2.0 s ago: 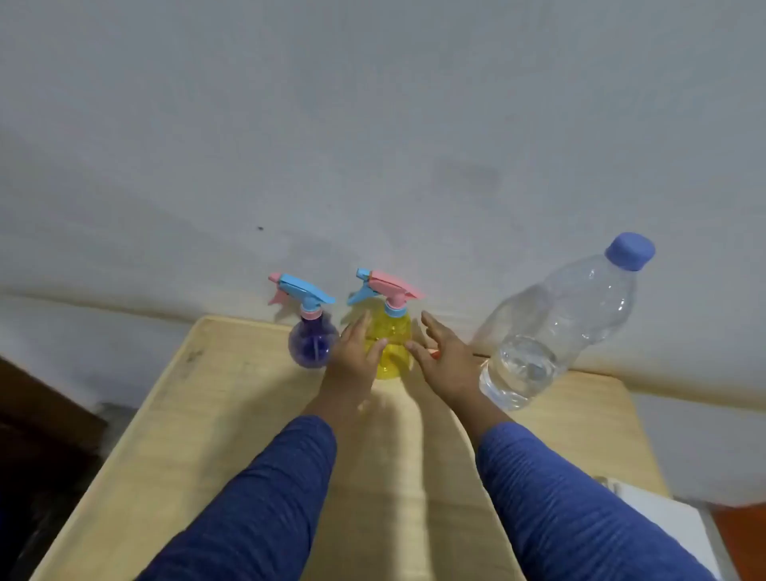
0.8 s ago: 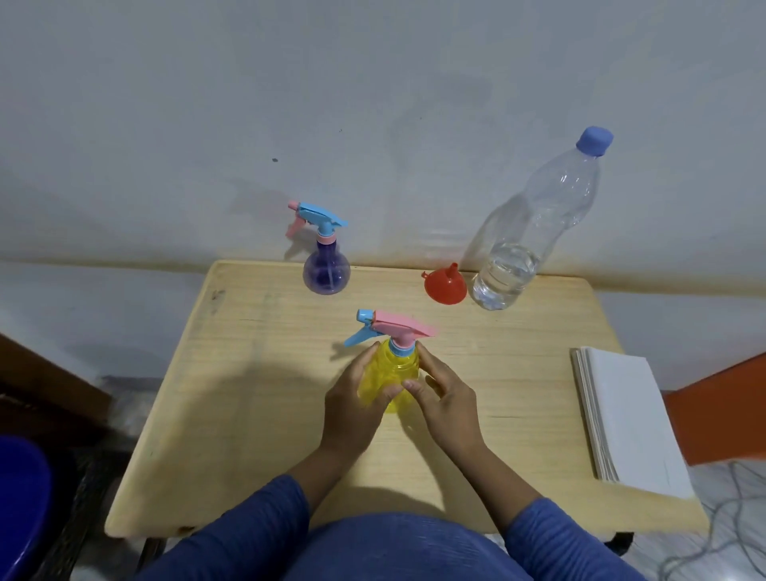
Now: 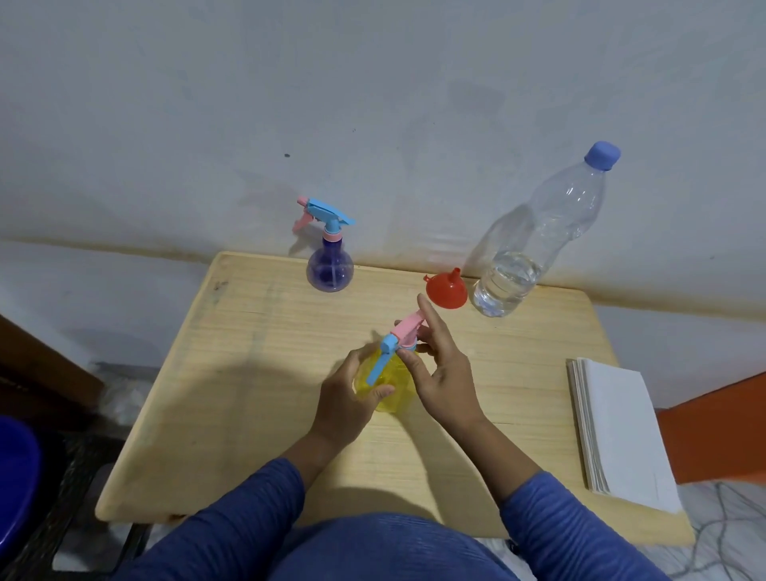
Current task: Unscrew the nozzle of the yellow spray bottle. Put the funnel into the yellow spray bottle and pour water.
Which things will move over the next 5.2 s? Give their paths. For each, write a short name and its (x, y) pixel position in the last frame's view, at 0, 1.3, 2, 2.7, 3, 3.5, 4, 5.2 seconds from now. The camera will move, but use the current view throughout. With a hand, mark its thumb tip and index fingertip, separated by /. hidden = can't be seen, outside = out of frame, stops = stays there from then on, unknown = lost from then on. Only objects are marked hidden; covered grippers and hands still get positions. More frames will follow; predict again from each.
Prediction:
yellow spray bottle: (387, 381) (383, 370) (391, 368) stops
pink spray nozzle with blue trigger: (402, 333) (413, 327) (425, 316) (455, 191) (429, 316) (431, 331) (438, 338) (438, 338)
left hand: (392, 389)/(376, 349) (393, 378)/(381, 336) (402, 376)/(387, 337) (404, 374)/(388, 332) (405, 374)/(383, 335) (397, 375)/(383, 335) (408, 370)/(387, 331) (406, 372)/(384, 334)
right hand: (397, 350)/(420, 297) (403, 348)/(407, 286) (414, 331)/(407, 283) (452, 216)/(462, 180) (432, 332)/(436, 302) (428, 349)/(442, 320) (434, 304)/(467, 279) (466, 290)/(469, 252)

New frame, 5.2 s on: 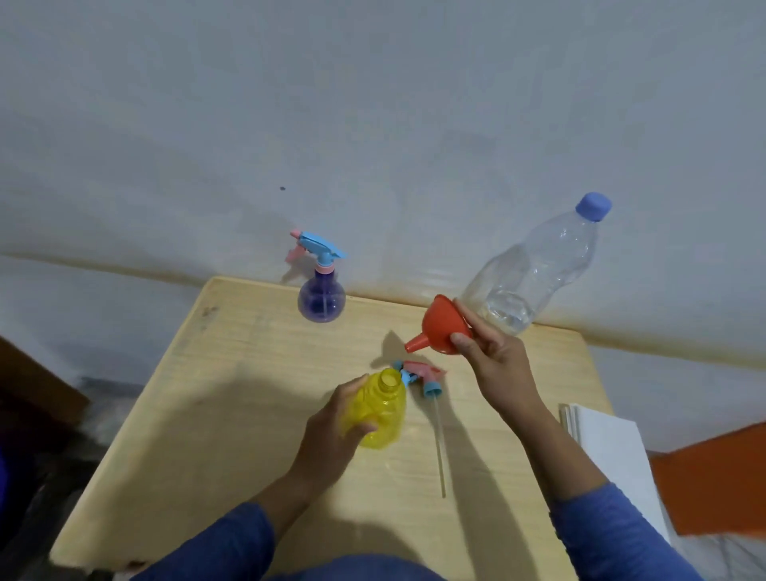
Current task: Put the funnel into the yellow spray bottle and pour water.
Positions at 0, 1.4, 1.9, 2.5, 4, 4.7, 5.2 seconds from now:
red funnel: (440, 326) (398, 367) stops
clear plastic water bottle: (539, 270) (539, 270) (539, 270) (546, 281) (556, 352) (574, 358) (578, 357)
blue bottle cap: (594, 206) (594, 206) (594, 206) (599, 203) (689, 229) (511, 464) (512, 466)
left hand: (386, 419)/(366, 376) (339, 385)/(336, 358) (448, 240)/(436, 215) (587, 254)/(562, 213) (584, 339)/(582, 281) stops
right hand: (452, 336)/(456, 297) (450, 386)/(459, 365) (552, 286)/(577, 284) (575, 209)/(595, 197) (668, 237)/(670, 199) (495, 466)/(522, 444) (541, 358)/(655, 320)

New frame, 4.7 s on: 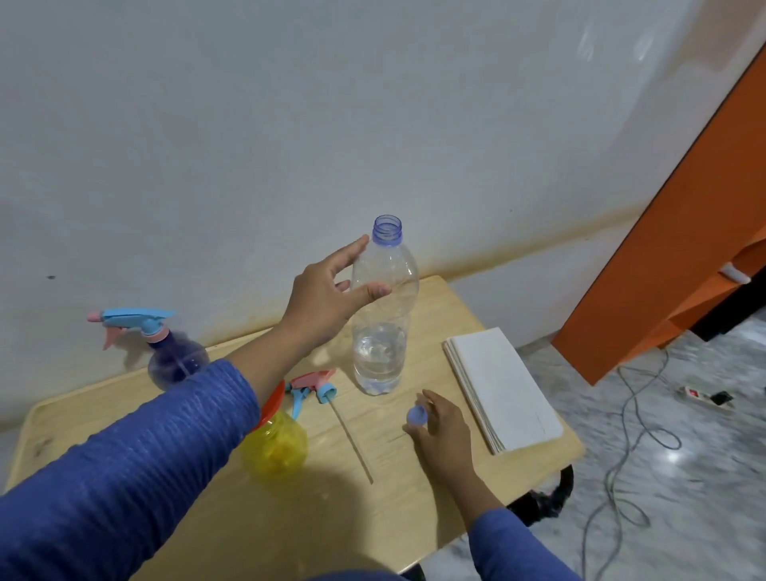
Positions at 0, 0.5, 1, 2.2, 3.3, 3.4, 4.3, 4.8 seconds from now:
clear plastic water bottle: (383, 309) (386, 307) (339, 315) (327, 322) (333, 305) (334, 305) (330, 314) (349, 299)
left hand: (391, 283)/(366, 232) (392, 285)/(370, 236) (210, 308)/(195, 274) (288, 463)/(242, 444) stops
right hand: (404, 425)/(420, 393) (366, 321)/(430, 248) (316, 322)/(323, 237) (349, 341)/(268, 318) (346, 338)/(262, 319) (345, 338)/(266, 318) (341, 340)/(268, 307) (338, 304)/(344, 221)

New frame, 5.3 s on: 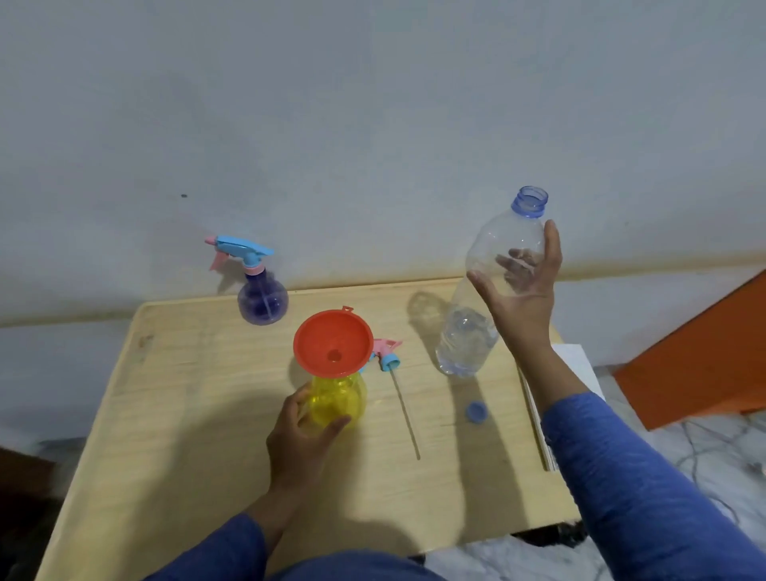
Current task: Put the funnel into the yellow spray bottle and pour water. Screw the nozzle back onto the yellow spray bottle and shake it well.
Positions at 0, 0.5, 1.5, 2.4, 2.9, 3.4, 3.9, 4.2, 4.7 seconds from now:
pink spray nozzle with blue trigger: (385, 351) (385, 351) (385, 351) (385, 351) (385, 351) (385, 351) (375, 347) (379, 345) (382, 182)
red funnel: (334, 344) (334, 344) (334, 336) (346, 335) (352, 302) (370, 309) (338, 328) stops
right hand: (467, 273)/(549, 220) (495, 312)/(562, 289) (346, 369)/(357, 337) (354, 364)/(351, 348) (372, 297)/(367, 292) (385, 303)/(378, 301) (377, 356)/(396, 331) (384, 354)/(392, 332) (391, 221)/(416, 182)

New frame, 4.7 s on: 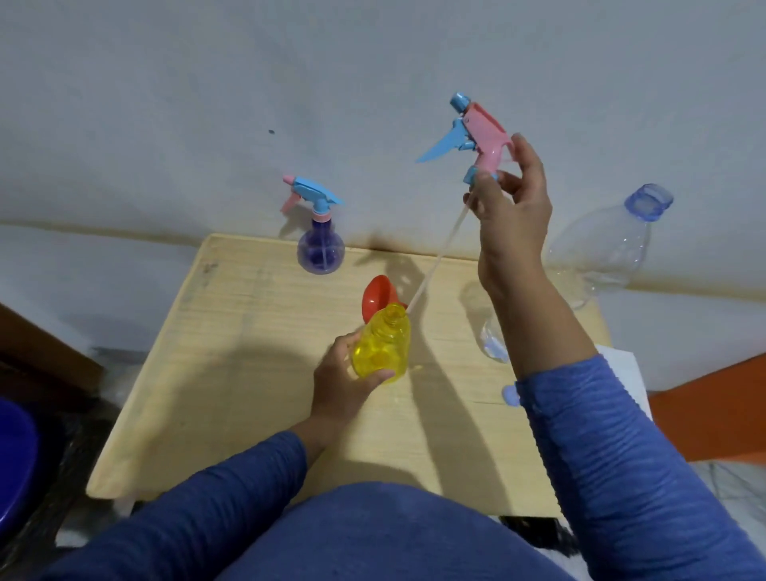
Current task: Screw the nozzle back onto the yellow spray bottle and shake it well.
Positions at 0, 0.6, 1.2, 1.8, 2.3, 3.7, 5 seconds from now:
yellow spray bottle: (383, 344) (381, 343) (379, 347) (377, 347) (377, 349) (411, 345) (462, 408)
pink spray nozzle with blue trigger: (482, 132) (394, 251) (385, 287) (397, 283) (400, 293) (429, 270) (413, 319)
left hand: (395, 374)/(364, 336) (392, 371)/(363, 334) (394, 368)/(363, 337) (396, 367)/(362, 336) (392, 367)/(361, 336) (378, 363)/(352, 345) (294, 386)/(250, 379)
right hand: (479, 177)/(512, 141) (400, 280)/(418, 242) (387, 317)/(390, 266) (395, 314)/(392, 264) (376, 328)/(383, 273) (404, 269)/(407, 229) (406, 333)/(378, 315)

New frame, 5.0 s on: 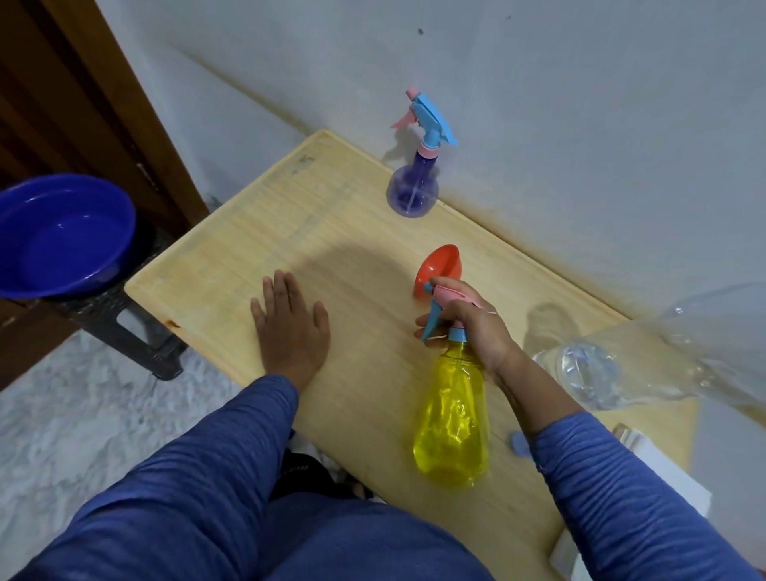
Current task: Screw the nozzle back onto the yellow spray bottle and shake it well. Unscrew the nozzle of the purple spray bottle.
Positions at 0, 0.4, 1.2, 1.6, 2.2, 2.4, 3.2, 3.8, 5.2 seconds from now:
yellow spray bottle: (452, 419) (438, 373) (414, 335) (437, 318) (514, 205) (502, 213) (497, 218) stops
pink spray nozzle with blue trigger: (452, 298) (478, 267) (449, 280) (491, 253) (565, 128) (548, 143) (538, 152) stops
purple spray bottle: (413, 184) (413, 184) (413, 184) (413, 184) (413, 184) (413, 184) (413, 184) (418, 188) (431, 353)
left hand: (316, 303)/(284, 275) (315, 305)/(284, 278) (401, 338)/(416, 298) (422, 315)/(444, 276) (495, 225)/(496, 181) (489, 232)/(487, 191) (471, 226)/(458, 199) (395, 180)/(390, 176) (419, 385)/(435, 330)
right hand: (442, 313)/(425, 280) (455, 278)/(457, 225) (409, 339)/(455, 316) (438, 318)/(495, 296) (516, 207)/(558, 175) (506, 215)/(542, 185) (498, 242)/(535, 236) (432, 188)/(445, 197) (427, 352)/(447, 332)

